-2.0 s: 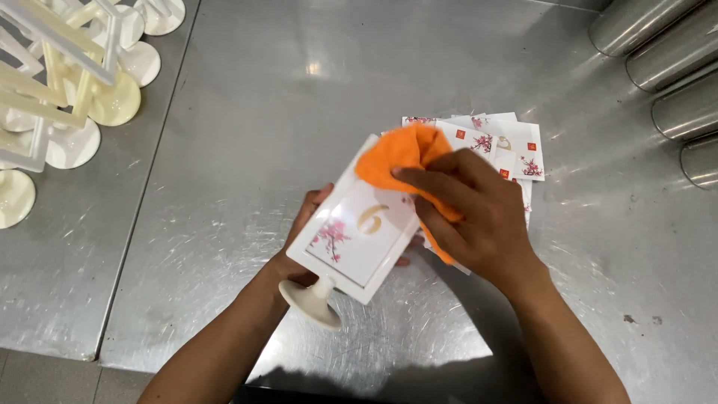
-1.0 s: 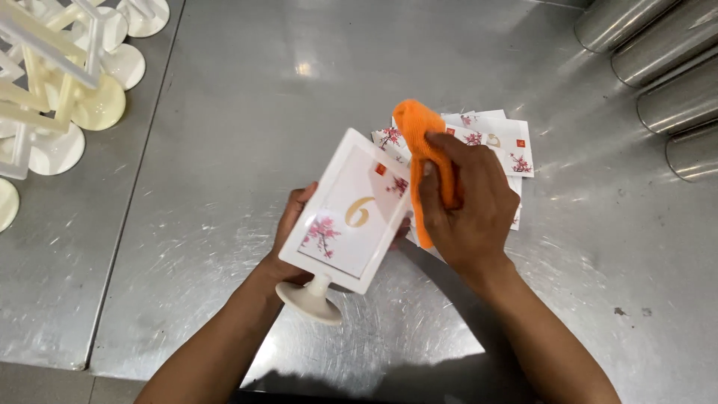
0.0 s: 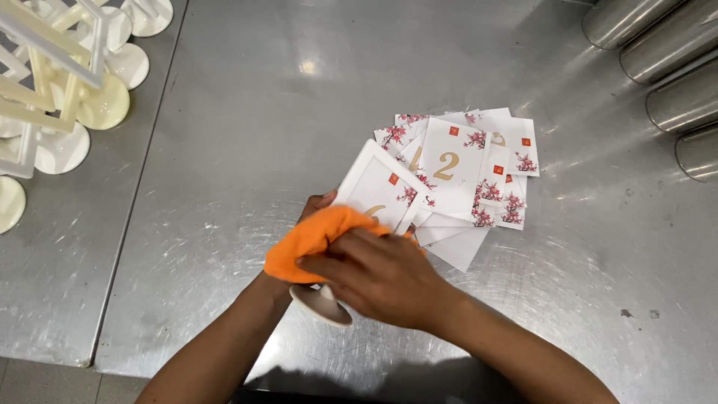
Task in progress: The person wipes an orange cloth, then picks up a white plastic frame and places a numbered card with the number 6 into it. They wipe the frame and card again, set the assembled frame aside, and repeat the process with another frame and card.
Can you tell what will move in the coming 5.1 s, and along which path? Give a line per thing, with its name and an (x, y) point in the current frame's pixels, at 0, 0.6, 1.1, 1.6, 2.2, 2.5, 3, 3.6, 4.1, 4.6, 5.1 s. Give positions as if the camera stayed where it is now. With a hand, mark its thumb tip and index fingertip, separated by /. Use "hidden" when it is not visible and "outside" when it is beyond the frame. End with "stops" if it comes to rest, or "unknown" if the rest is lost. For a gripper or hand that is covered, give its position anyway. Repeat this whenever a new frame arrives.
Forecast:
orange cloth: (314, 241) (410, 206) (357, 288) (382, 192) (373, 331) (456, 263) (444, 247) (521, 46) (522, 36) (394, 253) (382, 268)
white stand frame with number 6 card: (368, 211) (352, 211) (354, 205) (360, 234) (349, 206) (334, 200) (377, 149) outside outside outside outside
left hand: (338, 191)/(393, 209) (323, 185)/(359, 194) (321, 180)/(364, 189) (341, 205)/(372, 220) (312, 186)/(340, 199) (289, 170)/(357, 170) (252, 148)/(314, 129) (268, 157)/(311, 148) (270, 158)/(311, 148) (275, 158)/(313, 148) (339, 181)/(349, 174)
right hand: (329, 269)/(306, 260) (426, 214)/(407, 191) (355, 307)/(350, 288) (381, 212)/(376, 190) (370, 315)/(368, 317) (418, 195)/(417, 217) (436, 177)/(440, 190) outside outside (367, 297)/(382, 285) (359, 319)/(350, 289)

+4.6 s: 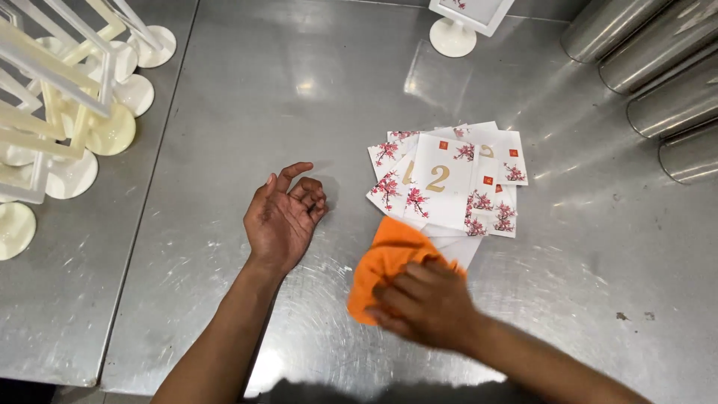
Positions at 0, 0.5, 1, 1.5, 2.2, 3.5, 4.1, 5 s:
orange cloth: (390, 264) (380, 278) (374, 308) (373, 300) (435, 192) (394, 201) (384, 215) (374, 247)
clear plastic sheet: hidden hidden hidden (405, 186) (357, 223) (370, 238) (362, 226) (358, 213)
left hand: (274, 177)/(310, 167) (335, 197)/(345, 189) (445, 191)/(401, 153) (392, 173)/(381, 173) (335, 206)/(361, 155) (350, 196)/(401, 198) (335, 192)/(389, 196) (330, 182)/(377, 174)
right hand: (366, 307)/(380, 295) (359, 329)/(350, 300) (364, 358)/(341, 311) (383, 329)/(346, 308) (457, 202)/(440, 183) (401, 200)/(391, 178) (385, 221)/(378, 208) (370, 261)/(364, 243)

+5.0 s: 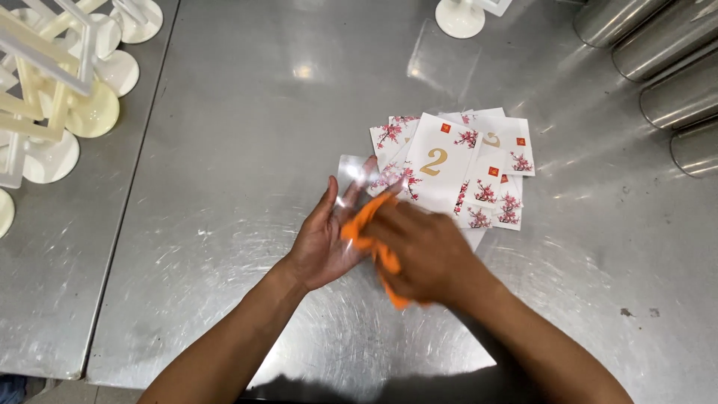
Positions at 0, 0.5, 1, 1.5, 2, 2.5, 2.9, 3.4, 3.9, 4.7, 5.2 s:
orange cloth: (376, 241) (379, 213) (421, 261) (379, 219) (374, 225) (348, 275) (387, 222) (407, 203) (394, 210) (384, 241) (456, 203)
clear plastic sheet: (359, 204) (361, 239) (348, 221) (357, 239) (355, 240) (359, 224) (359, 231) (368, 233) (366, 238) (353, 227) (347, 218)
left hand: (329, 171)/(379, 163) (339, 194)/(399, 199) (344, 189)/(359, 164) (371, 203)/(391, 172) (334, 181)/(403, 189) (315, 176)/(380, 165) (337, 183)/(389, 176) (336, 183)/(389, 181) (353, 194)/(407, 203) (323, 177)/(373, 163) (335, 183)/(357, 165)
right hand: (371, 256)/(365, 237) (377, 226)/(372, 209) (421, 261)/(417, 246) (377, 219)/(378, 197) (376, 234)/(373, 227) (350, 288)/(338, 280) (383, 228)/(376, 209) (409, 204)/(403, 185) (396, 211)/(389, 196) (381, 245)/(374, 221) (457, 183)/(470, 170)

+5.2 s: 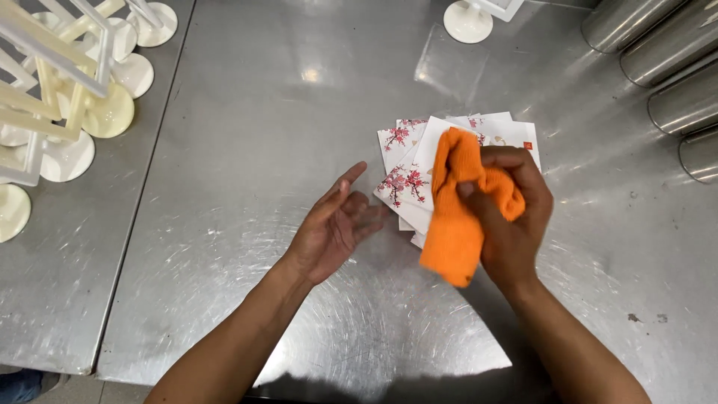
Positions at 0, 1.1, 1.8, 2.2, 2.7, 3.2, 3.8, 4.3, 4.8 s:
orange cloth: (462, 204) (370, 246) (368, 253) (385, 290) (402, 297) stops
clear plastic sheet: (353, 219) (359, 220) (354, 213) (332, 204) (356, 201) (364, 199) (363, 198) (367, 191) (370, 188)
left hand: (343, 184)/(363, 166) (332, 178)/(385, 166) (320, 170)/(371, 154) (315, 165)/(330, 131) (348, 194)/(368, 153) (7, 106)/outside (71, 69)/(45, 35) outside outside
right hand: (463, 185)/(476, 171) (374, 263)/(370, 251) (376, 266)/(370, 257) (366, 302)/(389, 287) (382, 209)/(379, 207) (393, 213)/(388, 208) stops

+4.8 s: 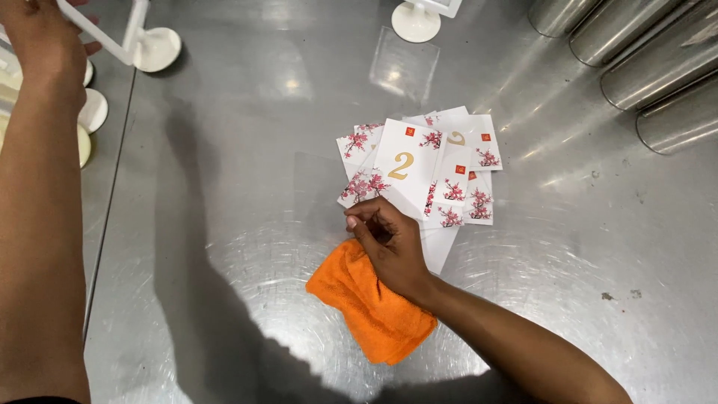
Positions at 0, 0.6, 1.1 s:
clear plastic sheet: (328, 196) (369, 200) (456, 169)
empty white stand frame: (95, 13) (194, 86) (319, 213)
left hand: outside (115, 53)/(153, 41) (256, 190)/(288, 166)
right hand: (350, 221)/(348, 218) (388, 206)/(379, 204) (501, 165)/(504, 158)

